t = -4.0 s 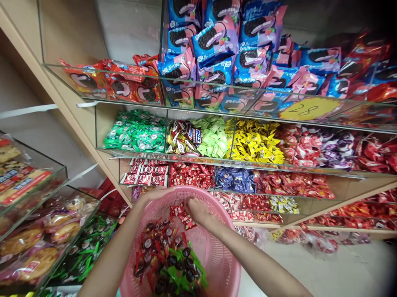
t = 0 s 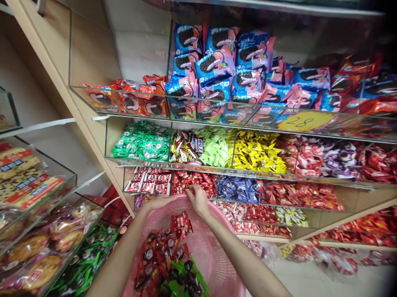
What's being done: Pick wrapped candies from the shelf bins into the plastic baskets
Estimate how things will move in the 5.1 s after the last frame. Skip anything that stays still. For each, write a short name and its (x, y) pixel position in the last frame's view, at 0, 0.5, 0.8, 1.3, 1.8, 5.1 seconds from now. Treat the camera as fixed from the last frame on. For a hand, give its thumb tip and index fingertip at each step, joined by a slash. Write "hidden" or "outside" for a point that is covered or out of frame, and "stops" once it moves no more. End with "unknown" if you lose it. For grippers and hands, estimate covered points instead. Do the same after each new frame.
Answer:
red wrapped candy: (190, 190) (189, 190) (199, 191) (186, 214) hidden hidden
right hand: (188, 189)/(187, 189) (188, 187)/(184, 188) (195, 187)/(191, 188) (186, 206)/(190, 213) (190, 196)/(193, 204) (181, 184)/(181, 179)

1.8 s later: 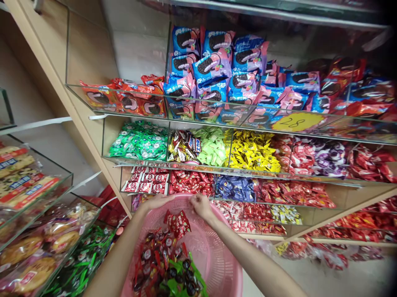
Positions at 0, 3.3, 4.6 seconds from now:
red wrapped candy: hidden (180, 183) (186, 217)
right hand: (188, 196)/(190, 203) (179, 183)/(178, 179) (190, 216)/(193, 218)

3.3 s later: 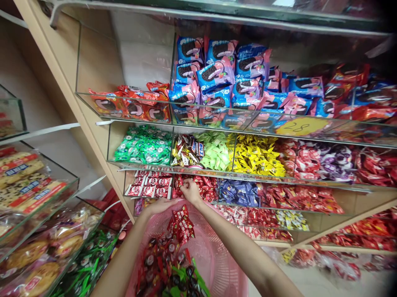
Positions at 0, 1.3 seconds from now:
red wrapped candy: (184, 186) (190, 222)
right hand: (182, 187)/(182, 183) (193, 221)/(196, 223)

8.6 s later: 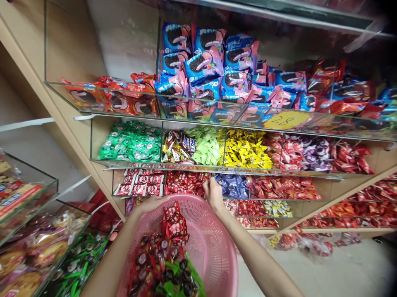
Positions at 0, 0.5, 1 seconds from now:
red wrapped candy: (205, 183) (189, 201) (174, 214)
right hand: (206, 182)/(206, 186) (195, 199)/(198, 202) (177, 209)/(183, 212)

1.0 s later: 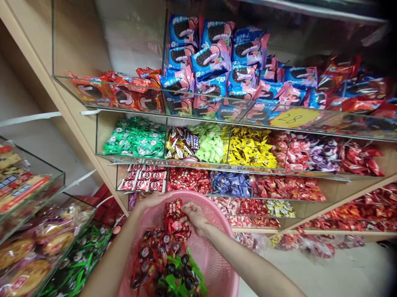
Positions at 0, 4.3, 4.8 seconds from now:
right hand: (179, 205)/(185, 208) (179, 206)/(178, 201) (174, 201)/(180, 202)

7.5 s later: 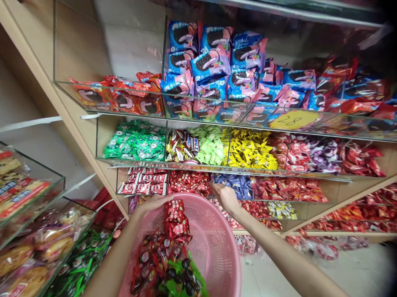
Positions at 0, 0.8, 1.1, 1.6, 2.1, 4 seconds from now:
red wrapped candy: hidden (207, 204) (205, 213) (193, 217) (181, 226) hidden
right hand: (213, 189)/(209, 188) (211, 199)/(210, 199) (206, 205)/(202, 206) (189, 229)/(191, 214) (183, 235)/(175, 217) (189, 260)/(191, 264)

